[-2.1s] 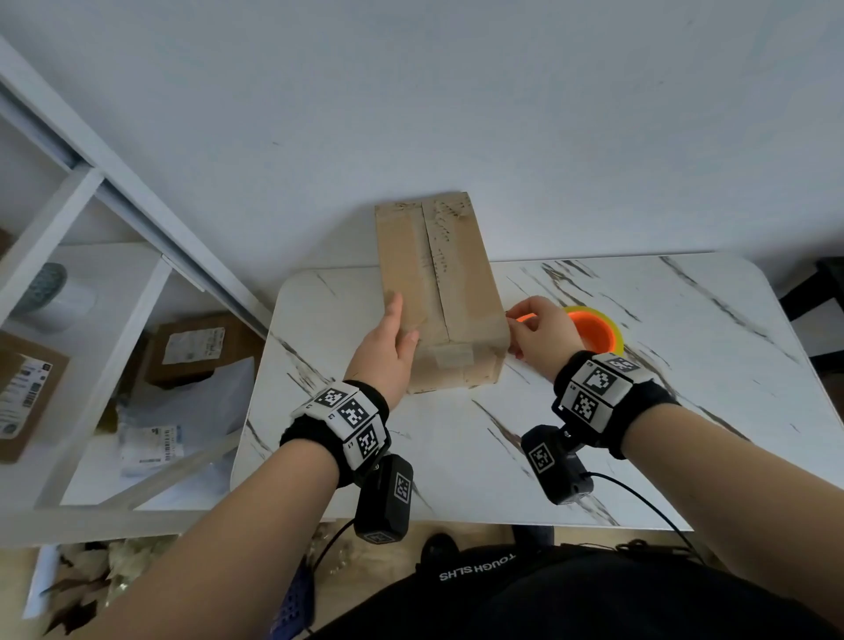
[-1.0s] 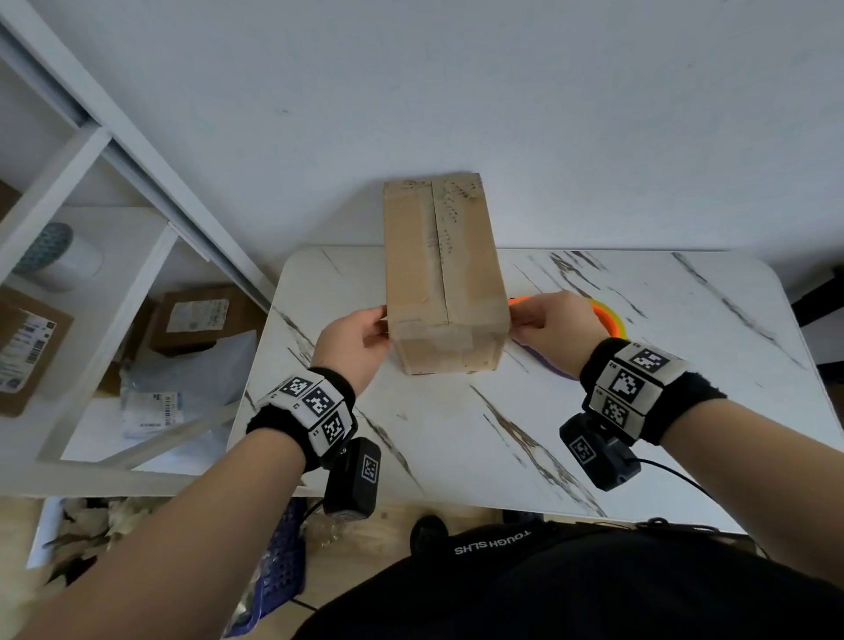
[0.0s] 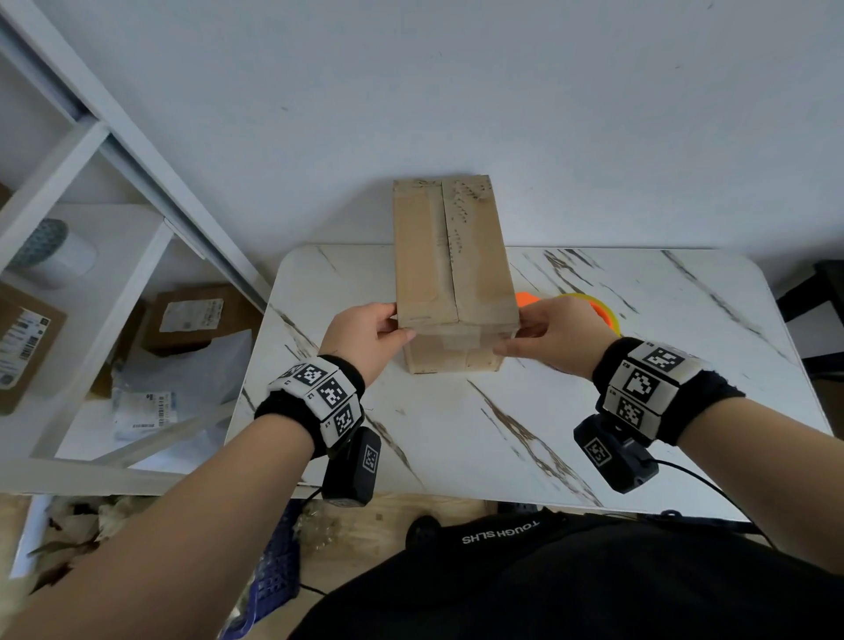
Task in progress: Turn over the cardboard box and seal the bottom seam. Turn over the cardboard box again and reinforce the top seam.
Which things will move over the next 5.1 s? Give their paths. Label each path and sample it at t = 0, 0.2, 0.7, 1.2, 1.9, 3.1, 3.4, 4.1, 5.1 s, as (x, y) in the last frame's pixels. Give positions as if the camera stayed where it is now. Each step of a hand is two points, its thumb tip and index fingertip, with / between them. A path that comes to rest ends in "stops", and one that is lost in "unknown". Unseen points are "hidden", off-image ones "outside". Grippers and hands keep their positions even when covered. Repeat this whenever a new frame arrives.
brown cardboard box: (454, 273) (452, 273) (452, 272) (446, 268) (445, 275) (414, 311) (412, 315) (416, 314) (418, 309)
left hand: (412, 328)/(415, 306) (421, 348)/(417, 310) (412, 329)/(396, 310) (441, 327)/(437, 311) (415, 335)/(419, 315) (383, 342)/(373, 279) (381, 342)/(366, 275) (347, 390)/(358, 313) (341, 370)/(354, 337)
right hand: (496, 346)/(492, 331) (494, 320)/(513, 347) (499, 329)/(505, 324) (464, 341)/(463, 340) (511, 334)/(487, 311) (391, 354)/(373, 306) (422, 351)/(422, 315) (439, 338)/(437, 283) (379, 378)/(366, 297)

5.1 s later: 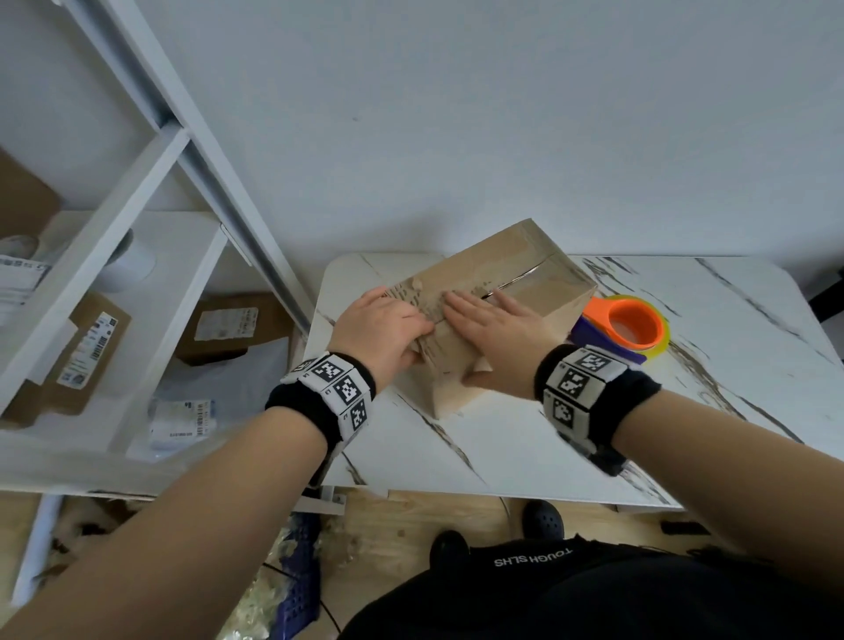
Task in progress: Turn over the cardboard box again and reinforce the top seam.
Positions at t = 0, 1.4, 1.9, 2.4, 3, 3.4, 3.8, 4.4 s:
brown cardboard box: (481, 310) (476, 281) (497, 275) (503, 269) (499, 279) stops
orange and purple tape dispenser: (620, 327) (620, 327) (604, 315) (599, 320) (609, 261) (571, 272) (584, 308) (587, 295)
left hand: (416, 368)/(426, 336) (461, 323)/(472, 314) (492, 316)/(497, 310) (506, 309)/(508, 300) (555, 215)/(553, 239) (506, 257)/(520, 257) (429, 284)/(435, 294) (434, 291)/(438, 302)
right hand: (455, 374)/(440, 296) (485, 327)/(476, 316) (586, 311)/(581, 313) (615, 334)/(586, 319) (691, 204)/(689, 210) (624, 225)/(629, 232) (596, 270)/(617, 292) (573, 255)/(603, 268)

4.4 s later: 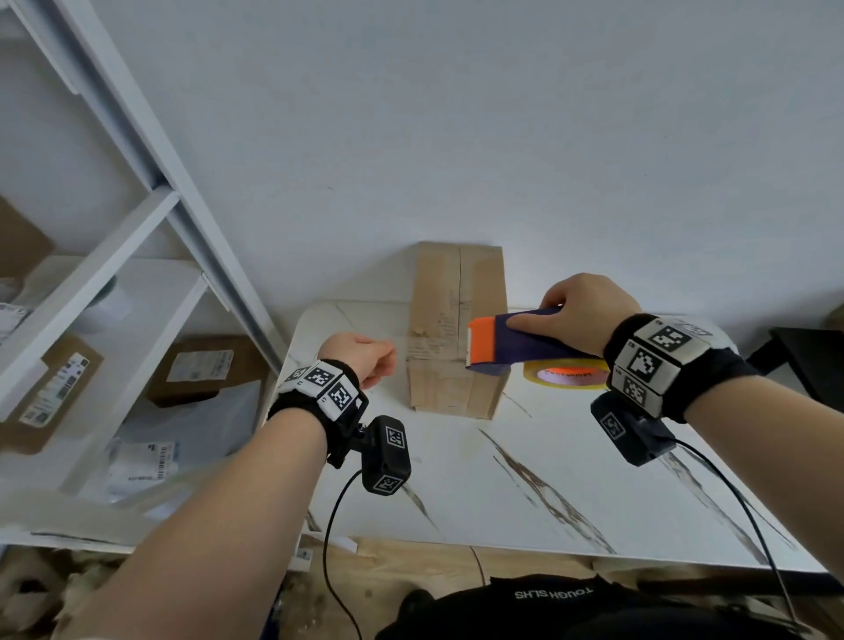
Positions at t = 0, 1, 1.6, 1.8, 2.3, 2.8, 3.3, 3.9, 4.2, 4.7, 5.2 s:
orange and purple tape dispenser: (537, 347) (536, 354) (543, 356) (546, 355) (564, 354) (639, 372) (630, 379) (659, 379) (648, 369) (661, 393) (606, 391)
left hand: (392, 340)/(394, 351) (395, 353)/(404, 344) (430, 363)/(447, 341) (452, 372)/(467, 345) (454, 383)/(469, 334) (463, 385)/(469, 336) (506, 374)/(487, 354) (525, 361)/(497, 337) (508, 359)/(483, 334) (505, 357)/(482, 339) (517, 389)/(482, 330)
right hand: (509, 313)/(538, 325) (508, 322)/(542, 335) (512, 320)/(542, 336) (512, 321)/(540, 337) (521, 323)/(547, 339) (584, 343)/(609, 359) (558, 349)/(583, 363) (577, 353)/(600, 368) (552, 337)/(594, 352) (584, 364)/(587, 363) (554, 394)/(565, 385)

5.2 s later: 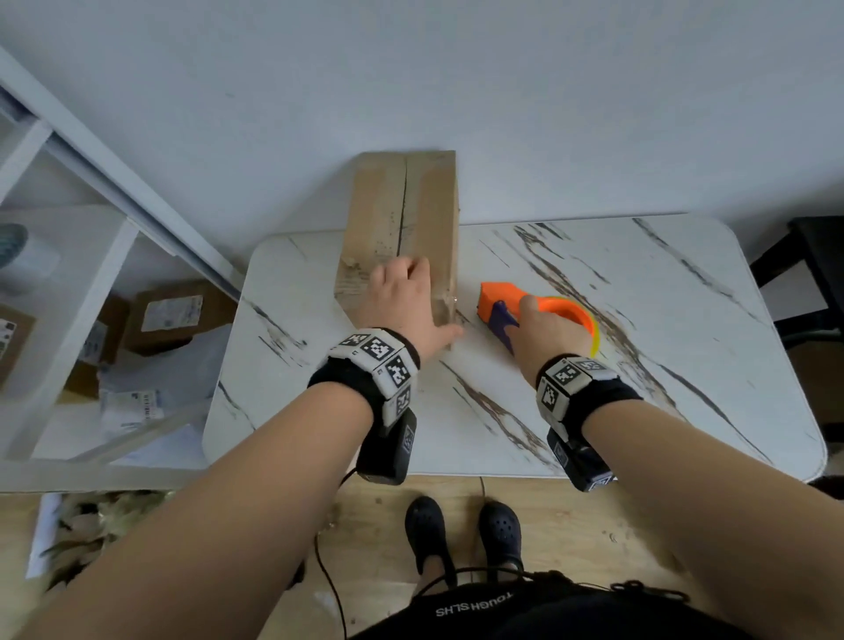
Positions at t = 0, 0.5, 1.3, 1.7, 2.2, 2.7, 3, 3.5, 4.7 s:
brown cardboard box: (401, 245) (395, 251) (395, 264) (400, 264) (403, 266) (402, 264) (402, 263) (403, 261) (396, 267)
left hand: (460, 320)/(422, 256) (350, 324)/(356, 294) (350, 318)/(356, 306) (368, 329)/(361, 302) (367, 317)/(360, 280) (389, 322)/(393, 304) (386, 318)/(394, 301) (373, 323)/(380, 302) (360, 318)/(368, 297)
right hand: (513, 320)/(528, 309) (460, 296)/(458, 305) (448, 314)/(453, 321) (451, 327)/(464, 338) (449, 313)/(446, 281) (417, 330)/(411, 316) (434, 330)/(432, 317) (455, 313)/(443, 298) (429, 310)/(424, 306)

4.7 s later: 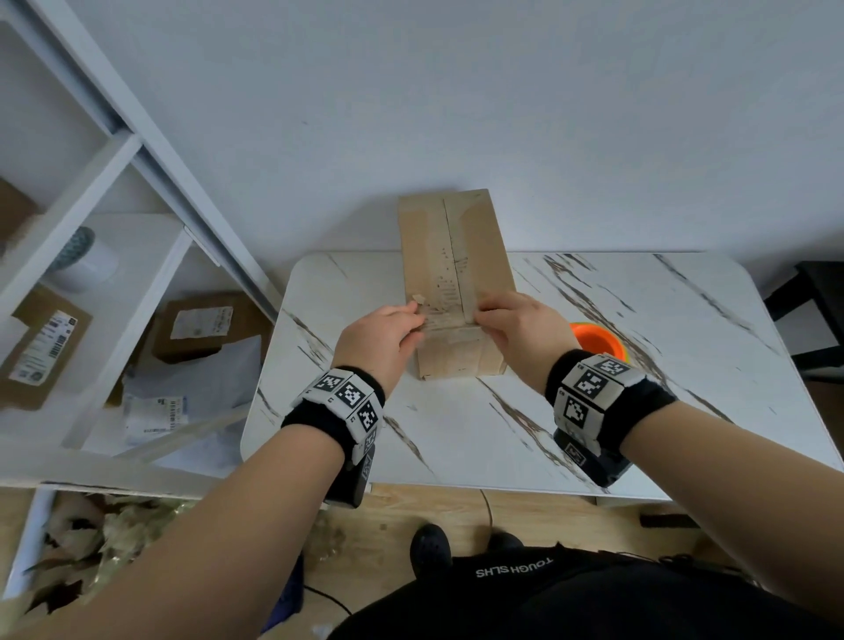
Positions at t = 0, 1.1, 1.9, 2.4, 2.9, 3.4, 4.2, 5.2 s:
brown cardboard box: (455, 282) (430, 287) (422, 298) (421, 299) (428, 287) (442, 242) (447, 229) (449, 225)
orange and purple tape dispenser: (593, 343) (593, 343) (593, 343) (593, 343) (593, 343) (593, 343) (559, 324) (566, 256)
left hand: (420, 328)/(425, 309) (458, 360)/(461, 287) (409, 335)/(417, 276) (368, 329)/(366, 266) (385, 314)/(379, 256) (398, 266)/(394, 212) (499, 279)/(496, 214) (501, 275)/(498, 217)
right hand: (485, 323)/(477, 320) (463, 352)/(467, 331) (467, 326)/(451, 277) (446, 328)/(448, 274) (475, 304)/(478, 259) (483, 262)/(485, 220) (551, 348)/(574, 328) (546, 266)/(560, 274)

